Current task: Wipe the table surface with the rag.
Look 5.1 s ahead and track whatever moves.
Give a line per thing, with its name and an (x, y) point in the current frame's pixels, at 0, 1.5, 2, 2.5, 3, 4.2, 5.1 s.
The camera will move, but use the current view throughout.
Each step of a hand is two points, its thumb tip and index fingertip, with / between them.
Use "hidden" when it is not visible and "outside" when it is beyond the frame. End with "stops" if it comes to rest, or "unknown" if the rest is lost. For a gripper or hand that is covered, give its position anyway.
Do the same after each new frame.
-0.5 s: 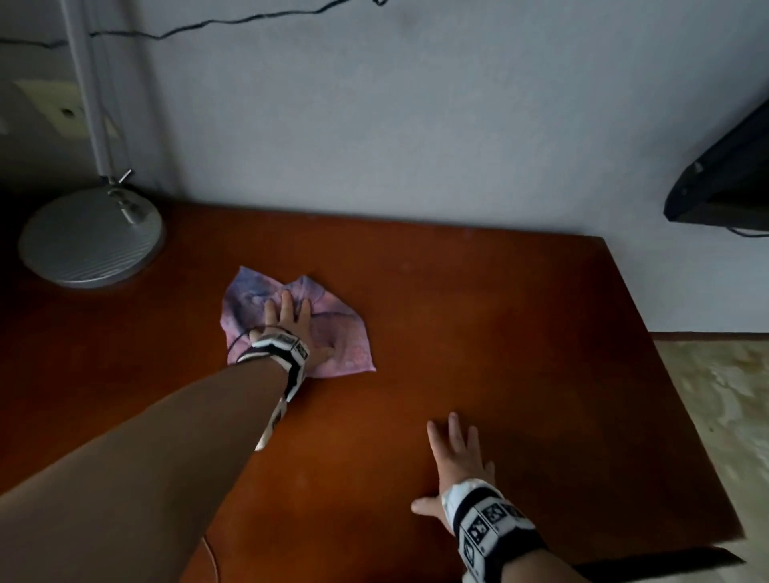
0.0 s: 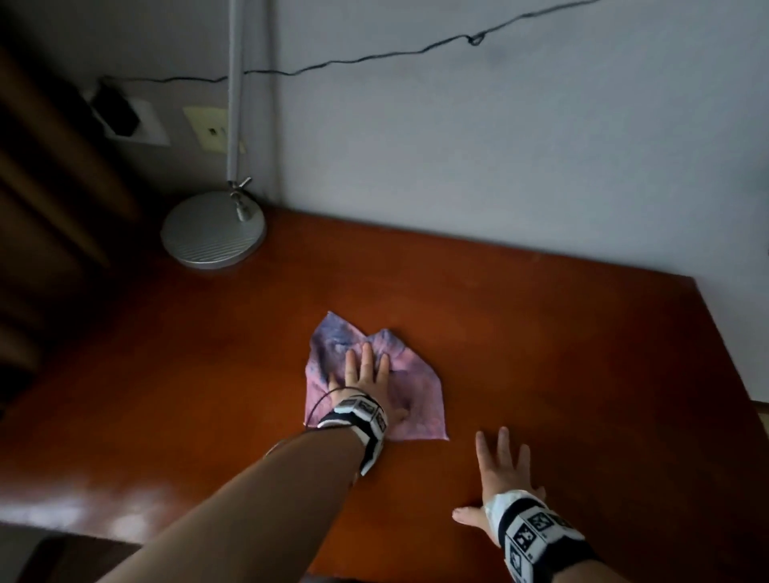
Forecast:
pink and purple rag: (373, 382) (155, 291) (219, 321) (276, 283) (235, 310) (491, 501) (614, 496)
left hand: (409, 410)/(383, 353) (188, 309)/(156, 263) (245, 345)/(240, 289) (293, 303)/(289, 253) (253, 336)/(251, 282) (534, 570)/(525, 482) (514, 551)/(507, 480)
right hand: (455, 515)/(482, 433) (254, 457)/(305, 407) (267, 439)/(318, 380) (271, 447)/(321, 387) (273, 449)/(317, 385) (539, 576)/(547, 501) (623, 542)/(644, 486)

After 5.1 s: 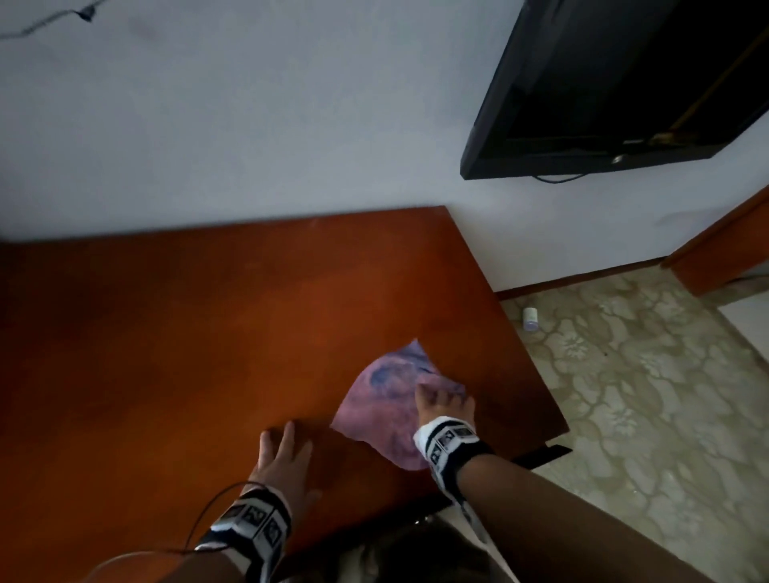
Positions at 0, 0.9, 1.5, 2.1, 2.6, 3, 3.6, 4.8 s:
pink and purple rag: (396, 403) (407, 351) (509, 412) (420, 459) (440, 318) (467, 321) (401, 251) (348, 306)
left hand: (321, 489)/(311, 432) (386, 490)/(332, 435) (390, 491)/(350, 408) (395, 492)/(353, 409) (391, 491)/(354, 409) (392, 489)/(355, 407) (354, 443)/(322, 400) (258, 464)/(251, 402)
right hand: (406, 435)/(417, 385) (410, 382)/(401, 347) (545, 446)/(527, 428) (453, 481)/(412, 464) (439, 346)/(431, 310) (469, 358)/(455, 310) (385, 277)/(395, 242) (334, 341)/(340, 294)

